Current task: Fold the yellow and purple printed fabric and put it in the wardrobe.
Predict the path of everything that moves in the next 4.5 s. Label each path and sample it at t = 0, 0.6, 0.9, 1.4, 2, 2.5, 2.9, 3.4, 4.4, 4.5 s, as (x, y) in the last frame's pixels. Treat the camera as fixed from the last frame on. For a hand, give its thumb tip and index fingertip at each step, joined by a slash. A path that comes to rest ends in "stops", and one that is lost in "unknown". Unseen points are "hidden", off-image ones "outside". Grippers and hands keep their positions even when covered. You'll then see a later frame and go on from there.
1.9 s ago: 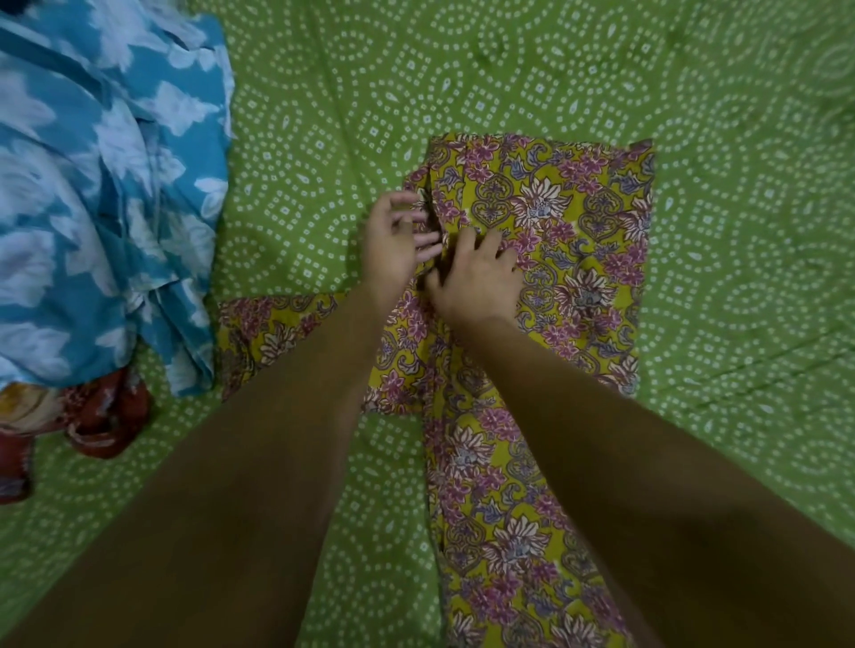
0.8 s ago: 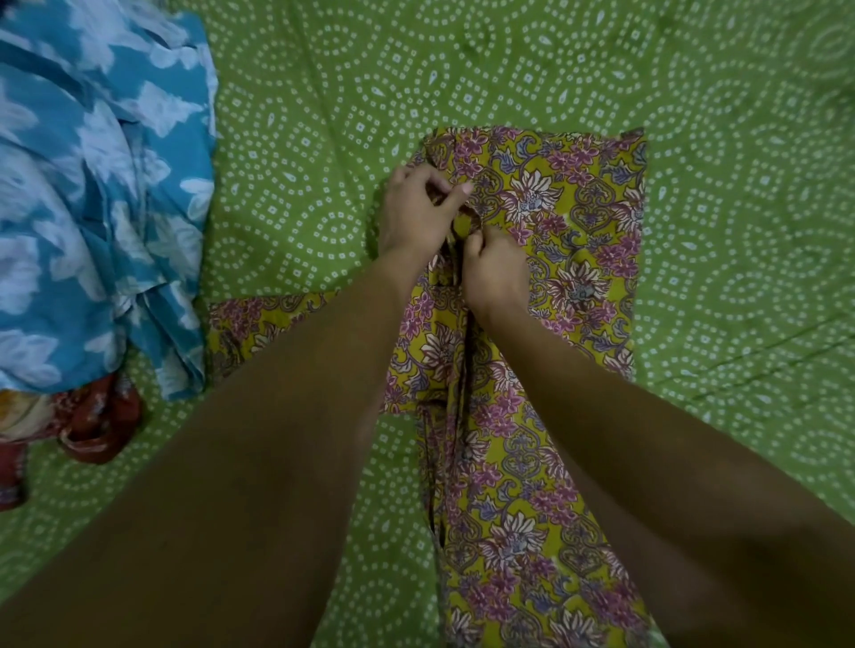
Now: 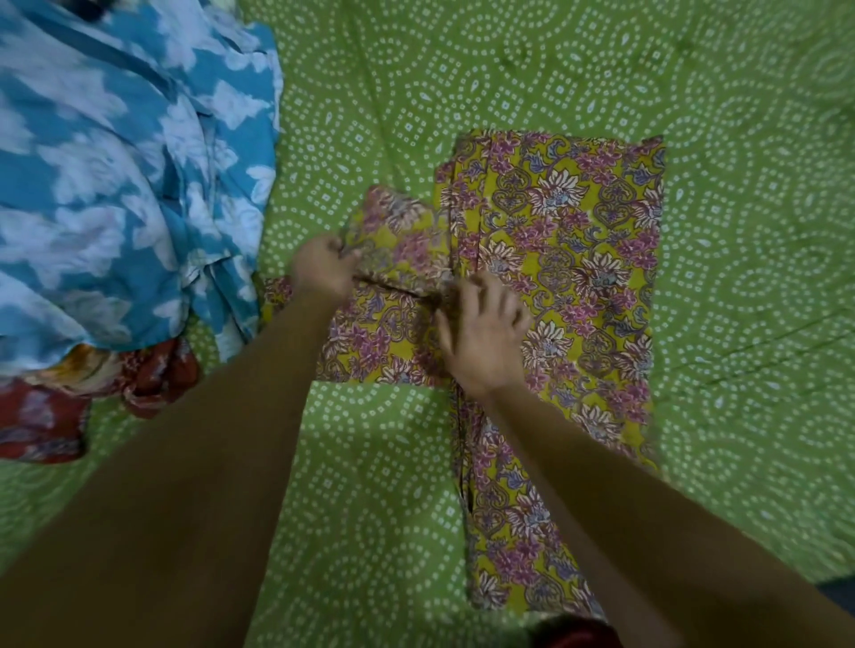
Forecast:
yellow and purple printed fabric: (548, 361) (528, 359) (529, 359) (566, 364) (546, 364) (541, 359) (556, 372) (553, 373) (530, 387) (522, 389)
left hand: (357, 253)/(344, 259) (307, 292)/(296, 316) (306, 260)/(300, 292) (332, 209)/(324, 240) (402, 206)/(383, 182) (397, 250)/(384, 180) (336, 298)/(349, 255) (324, 340)/(272, 346) (343, 351)/(311, 311) (309, 342)/(275, 314)
right hand: (437, 320)/(452, 291) (422, 318)/(413, 291) (430, 332)/(445, 304) (481, 323)/(492, 310) (365, 369)/(357, 317) (337, 336)/(316, 307) (474, 336)/(454, 342) (473, 299)/(461, 312) (443, 310)/(424, 289) (439, 307)/(426, 300)

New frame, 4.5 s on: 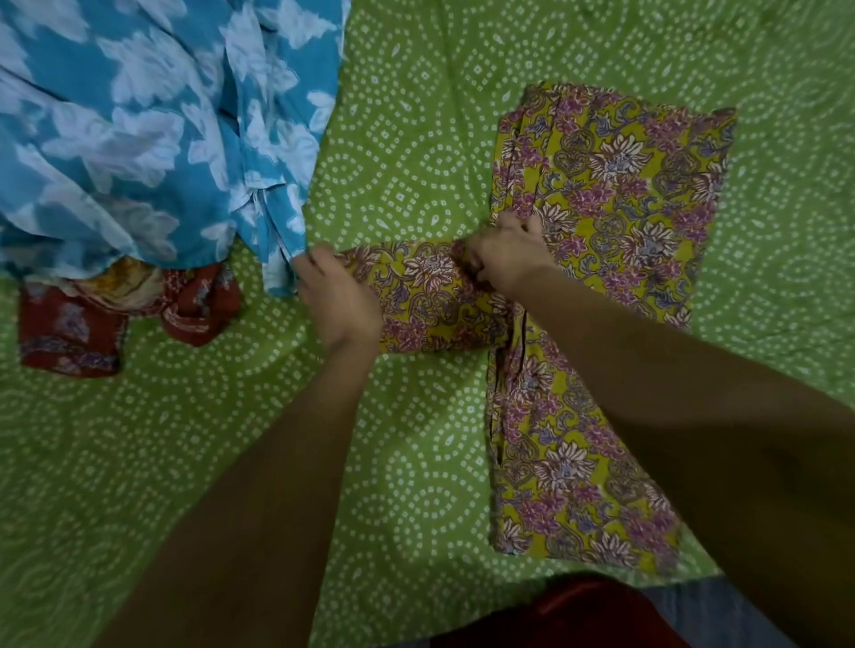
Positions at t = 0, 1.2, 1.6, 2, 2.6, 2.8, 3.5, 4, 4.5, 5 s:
yellow and purple printed fabric: (568, 347) (624, 315) (594, 323) (590, 315) (606, 250) (612, 245) (580, 346) (592, 278) stops
left hand: (358, 281)/(327, 249) (629, 375)/(626, 340) (576, 365)/(558, 308) (478, 421)/(546, 418) (523, 276)/(540, 321) (565, 314)/(542, 319) (489, 404)/(559, 386) (502, 248)/(552, 288) (533, 292)/(521, 315) (513, 258)/(477, 244)
right hand: (490, 260)/(477, 253) (696, 296)/(606, 297) (658, 360)/(663, 353) (684, 480)/(635, 444) (667, 307)/(638, 321) (669, 344)/(651, 368) (679, 445)/(636, 400) (665, 315)/(646, 321) (673, 306)/(680, 305) (684, 287)/(699, 279)

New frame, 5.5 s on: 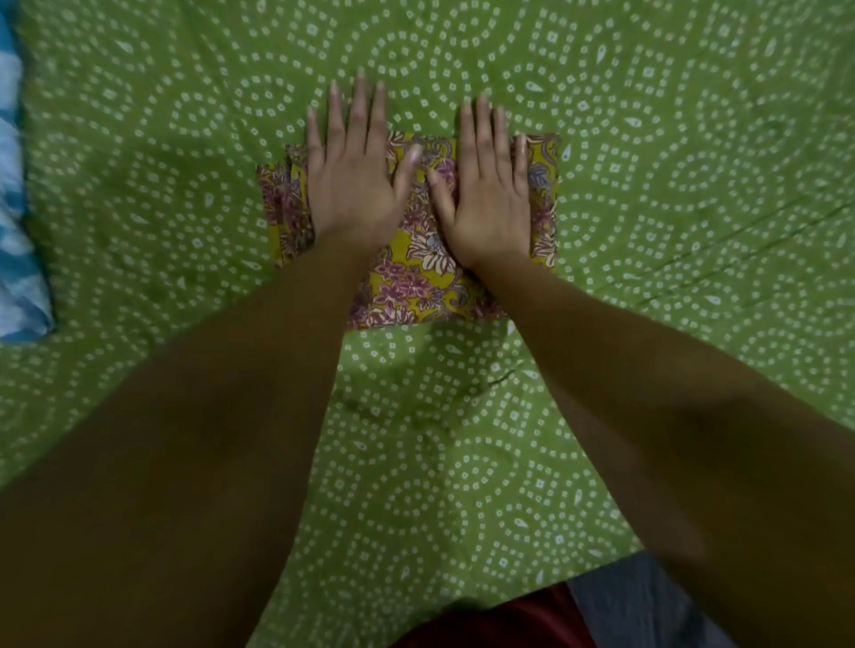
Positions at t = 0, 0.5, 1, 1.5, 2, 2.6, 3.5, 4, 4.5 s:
left hand: (410, 149)/(371, 94) (325, 329)/(258, 275) outside unknown
right hand: (443, 174)/(478, 121) (506, 263)/(517, 265) unknown

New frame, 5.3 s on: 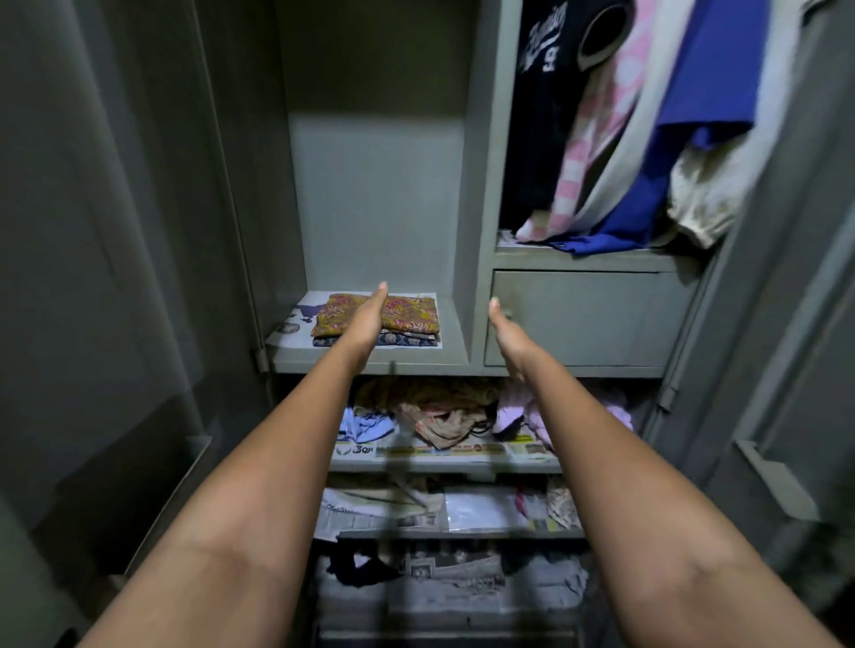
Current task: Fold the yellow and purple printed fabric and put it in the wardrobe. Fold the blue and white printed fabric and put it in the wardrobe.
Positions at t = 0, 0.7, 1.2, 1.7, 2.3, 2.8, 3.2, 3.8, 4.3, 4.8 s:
left hand: (388, 283)/(384, 291) (677, 330)/(673, 350) unknown
right hand: (492, 301)/(493, 318) outside unknown

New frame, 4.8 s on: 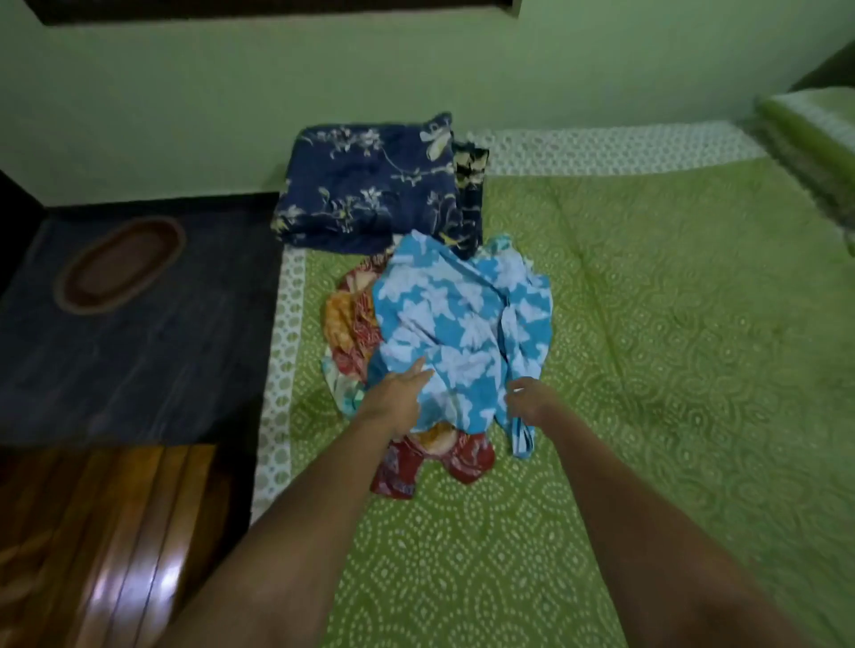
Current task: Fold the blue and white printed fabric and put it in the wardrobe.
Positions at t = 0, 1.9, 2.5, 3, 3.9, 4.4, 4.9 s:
blue and white printed fabric: (461, 331) outside (367, 402) (515, 412) (504, 406) (495, 417) (486, 427)
right hand: (509, 399)/(510, 390) (537, 250)/(378, 252) unknown

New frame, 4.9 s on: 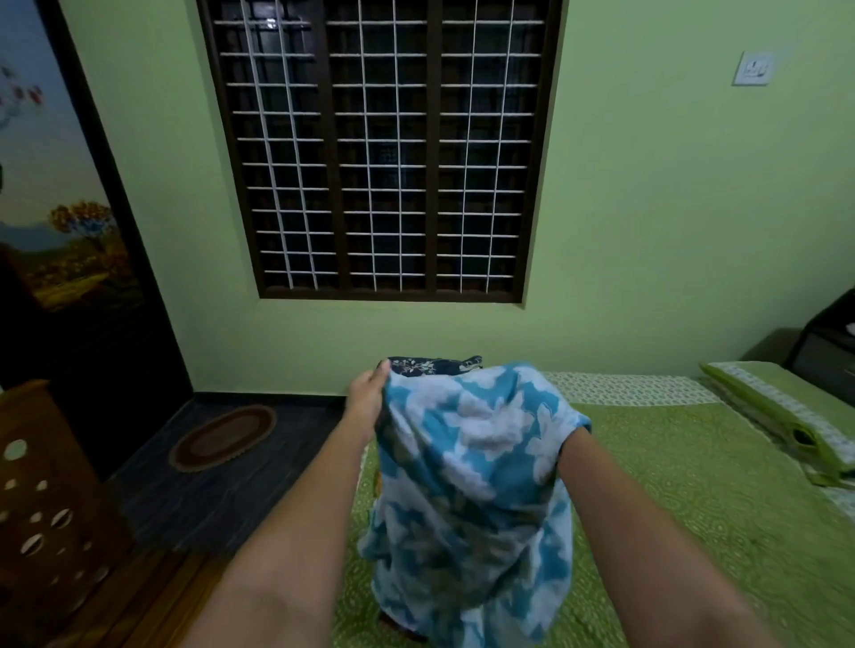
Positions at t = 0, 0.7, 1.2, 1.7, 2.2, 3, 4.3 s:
blue and white printed fabric: (470, 494) (455, 405) (476, 396) (466, 442) (457, 468) (468, 437) (543, 376)
left hand: (383, 360)/(391, 381) (335, 250)/(341, 260) (351, 247)/(352, 273) (347, 311)/(328, 327) (347, 361)/(344, 355) (343, 313)/(330, 313) (508, 188)/(516, 191)

